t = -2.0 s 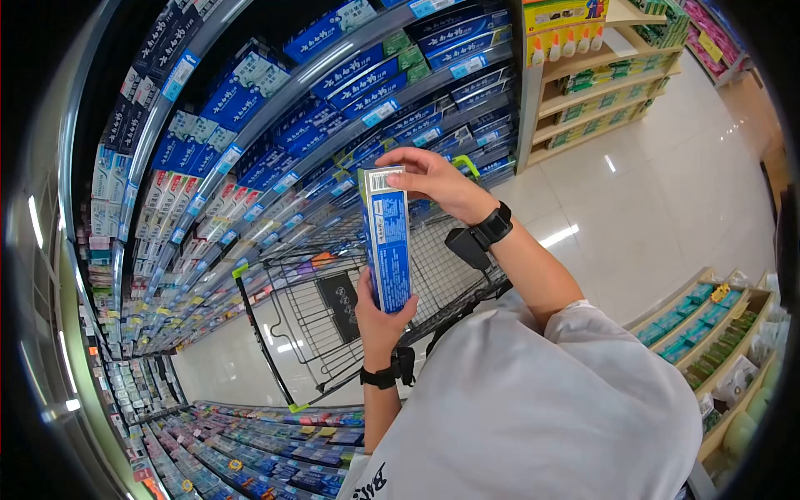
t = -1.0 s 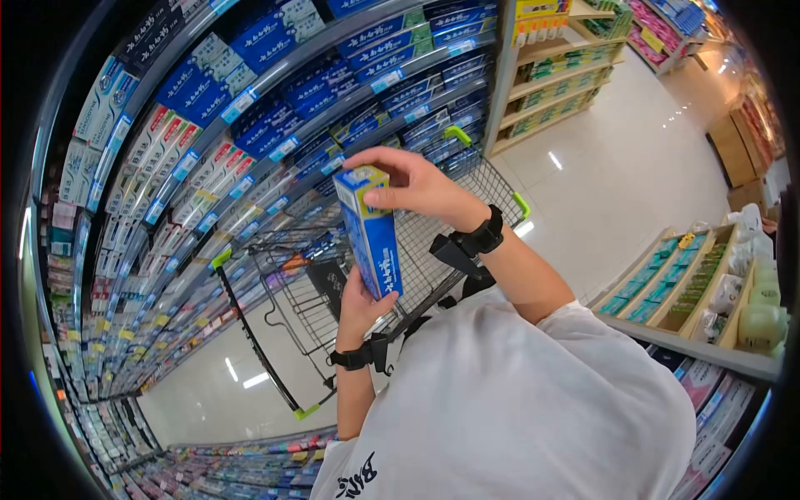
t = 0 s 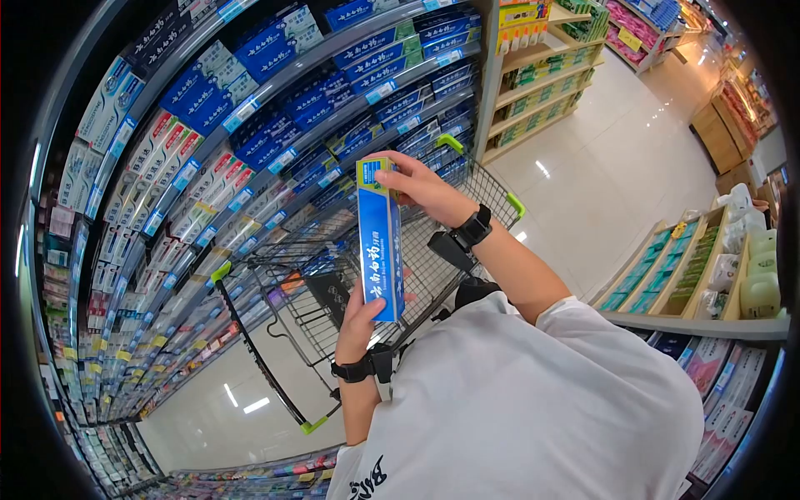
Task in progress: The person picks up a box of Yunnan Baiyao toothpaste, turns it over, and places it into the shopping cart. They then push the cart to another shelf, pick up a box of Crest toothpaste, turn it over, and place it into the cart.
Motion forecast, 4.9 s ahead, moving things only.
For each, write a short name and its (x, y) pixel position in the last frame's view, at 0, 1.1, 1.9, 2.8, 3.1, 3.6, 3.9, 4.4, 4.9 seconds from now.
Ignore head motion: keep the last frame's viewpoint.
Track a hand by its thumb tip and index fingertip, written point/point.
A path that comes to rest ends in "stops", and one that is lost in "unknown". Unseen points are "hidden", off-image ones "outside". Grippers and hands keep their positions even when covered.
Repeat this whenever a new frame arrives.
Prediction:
blue Yunnan Baiyao toothpaste box: (379, 240) (366, 261) (390, 255) (370, 120) (418, 16) outside outside outside outside
left hand: (378, 299)/(386, 262) (391, 308)/(369, 271) (373, 275)/(397, 271) (327, 184)/(300, 170) (365, 36)/(345, 34) outside outside outside (386, 57)/(361, 49)
right hand: (379, 172)/(367, 166) (376, 262)/(330, 191) (377, 192)/(377, 206) (425, 67)/(417, 68) (469, 14)/(462, 6) outside outside outside (468, 51)/(456, 44)

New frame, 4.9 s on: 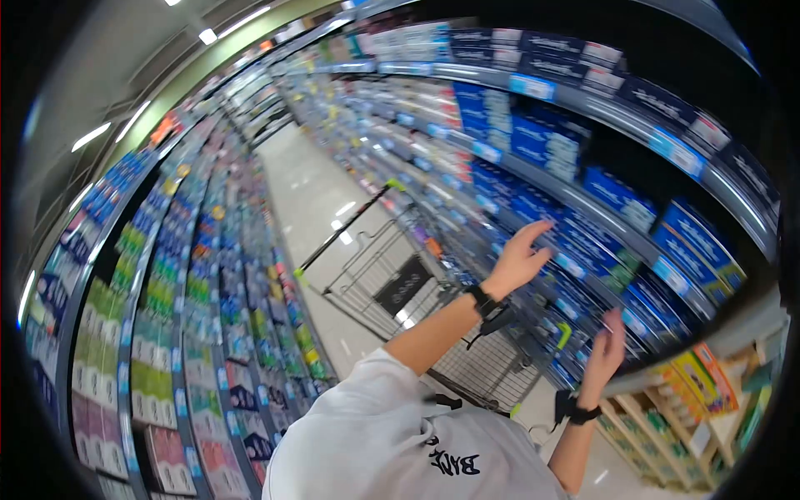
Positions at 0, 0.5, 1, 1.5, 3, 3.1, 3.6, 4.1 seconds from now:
wire shopping cart with green corners: (425, 312) (425, 312) (435, 294) (428, 292) (394, 297) (390, 301) (388, 306) (382, 346)
left hand: (545, 249)/(548, 222) (322, 311)/(322, 302) (263, 321)/(266, 317) (247, 261)/(251, 258) (378, 176)/(387, 174) (387, 181)/(397, 182) (393, 207)/(398, 212) (382, 237)/(389, 242)
right hand: (604, 333)/(606, 316) (408, 351)/(405, 347) (355, 337)/(364, 322) (350, 319)/(361, 325) (294, 278)/(305, 285) (291, 274)/(301, 281) (283, 270)/(283, 283) (293, 279)/(301, 287)

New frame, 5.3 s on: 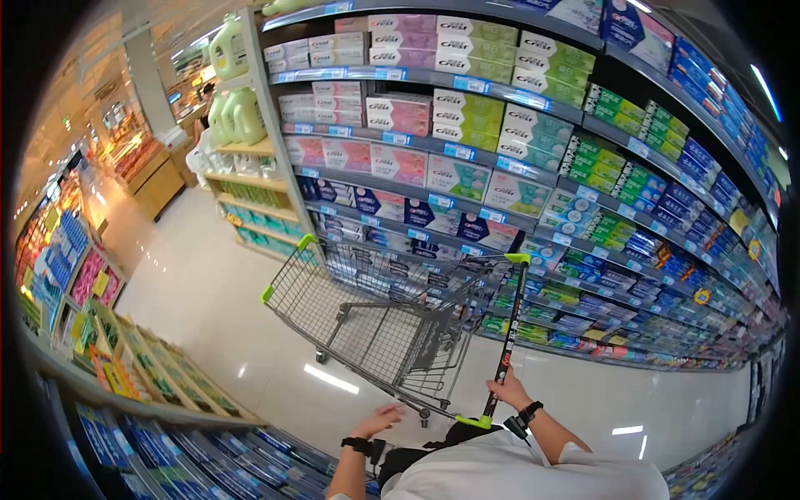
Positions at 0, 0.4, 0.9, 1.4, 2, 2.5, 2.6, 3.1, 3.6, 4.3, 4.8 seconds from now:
wire shopping cart with green corners: (394, 325) (389, 316) (412, 322) (413, 329) (404, 342) (423, 343) stops
silver-white Crest toothpaste box: (296, 104) (296, 104) (296, 104) (296, 104) (296, 104) (296, 104) (296, 104) (296, 104) (296, 104) (297, 99) (279, 102)
left hand: (400, 410)/(404, 407) (360, 365)/(359, 360) (319, 329)/(319, 328) (300, 318)/(302, 317) (264, 223)/(268, 226) (276, 117)/(284, 104) (285, 111)/(294, 98) (297, 98)/(306, 86) (288, 101)/(291, 88) (280, 96)/(281, 94) (261, 105)/(261, 93)
right hand: (488, 382)/(503, 363) (489, 382)/(501, 374) (491, 401)/(513, 395) (475, 404)/(514, 405) (447, 364)/(484, 357) (329, 128)/(344, 111) (337, 111)/(354, 97) (338, 93)/(357, 83) (304, 109)/(306, 100) (301, 98)/(304, 92) (290, 107)/(292, 96)

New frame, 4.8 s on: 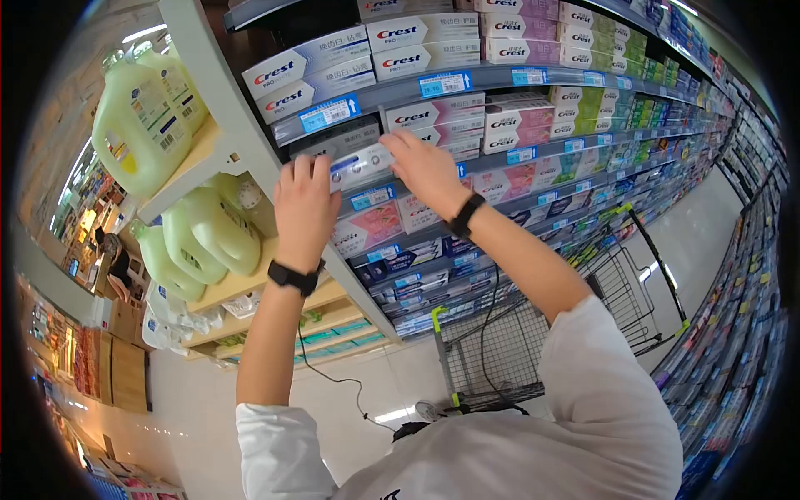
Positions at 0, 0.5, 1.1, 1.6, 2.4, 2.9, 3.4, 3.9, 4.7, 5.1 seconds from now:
silver-white Crest toothpaste box: (352, 169) (485, 306) (582, 302) (615, 301) (597, 299) (594, 297) (594, 300) (602, 301) (597, 302) (587, 303)
left hand: (332, 190)/(327, 162) (476, 333)/(464, 322) (581, 342)/(568, 324) (615, 330)/(597, 323) (604, 338)/(582, 318) (598, 345)/(582, 313) (595, 348)/(581, 314) (609, 338)/(589, 317) (595, 336)/(591, 329) (587, 338)/(577, 322)
right hand: (398, 169)/(391, 146) (511, 268)/(487, 256) (616, 270)/(585, 253) (648, 266)/(619, 244) (628, 257)/(598, 242) (621, 259)/(598, 247) (625, 267)/(601, 248) (631, 263)/(605, 250) (621, 263)/(601, 257) (613, 268)/(596, 258)

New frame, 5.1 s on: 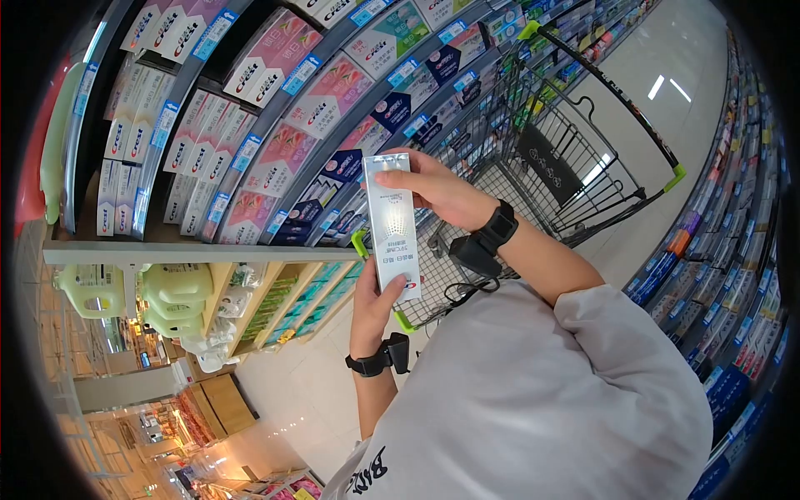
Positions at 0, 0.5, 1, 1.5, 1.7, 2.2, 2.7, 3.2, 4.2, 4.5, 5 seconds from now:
silver-white Crest toothpaste box: (392, 226) (386, 245) (390, 241) (389, 242) (382, 246) (320, 286) (304, 289) (334, 266) (508, 174) stops
left hand: (403, 277)/(399, 251) (362, 293)/(399, 266) (388, 289)/(396, 258) (375, 286)/(398, 261) (375, 289)/(394, 265) (306, 325)/(353, 311) (290, 309)/(310, 304) (307, 272)/(306, 255) (510, 173)/(508, 177) (457, 172)/(463, 172) (213, 243)/(206, 236)
right hand: (382, 176)/(376, 164) (383, 187)/(367, 172) (376, 189)/(377, 178) (378, 186)/(378, 182) (370, 193)/(373, 188) (296, 241)/(299, 237) (275, 252)/(293, 249) (352, 257)/(351, 231) (514, 195)/(526, 189) (495, 178)/(493, 180) (249, 223)/(245, 220)

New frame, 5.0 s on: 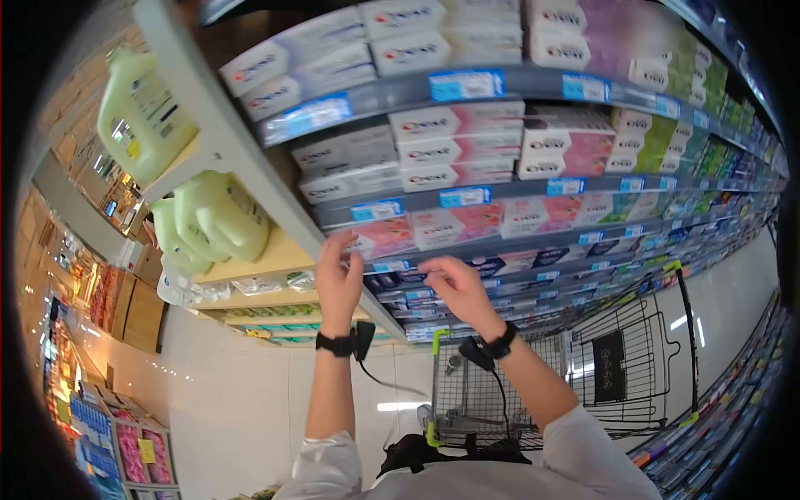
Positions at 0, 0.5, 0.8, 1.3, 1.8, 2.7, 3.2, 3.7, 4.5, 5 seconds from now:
silver-white Crest toothpaste box: (350, 184) (349, 178) (350, 175) (347, 179) (347, 194) (537, 390) (599, 400) (606, 404) (598, 406) (604, 415)
left hand: (358, 251)/(354, 235) (330, 192)/(325, 175) (323, 189)/(321, 175) (315, 196)/(311, 179) (315, 214)/(304, 197) (524, 432)/(518, 404) (590, 441)/(586, 412) (580, 453)/(573, 419) (581, 453)/(571, 415) (590, 458)/(582, 425)
right hand: (431, 277)/(425, 267) (364, 188)/(360, 166) (371, 183)/(365, 165) (378, 187)/(368, 161) (386, 205)/(367, 176) (578, 364)/(573, 331) (649, 378)/(638, 340) (669, 374)/(653, 333) (657, 375)/(641, 353) (658, 375)/(636, 359)

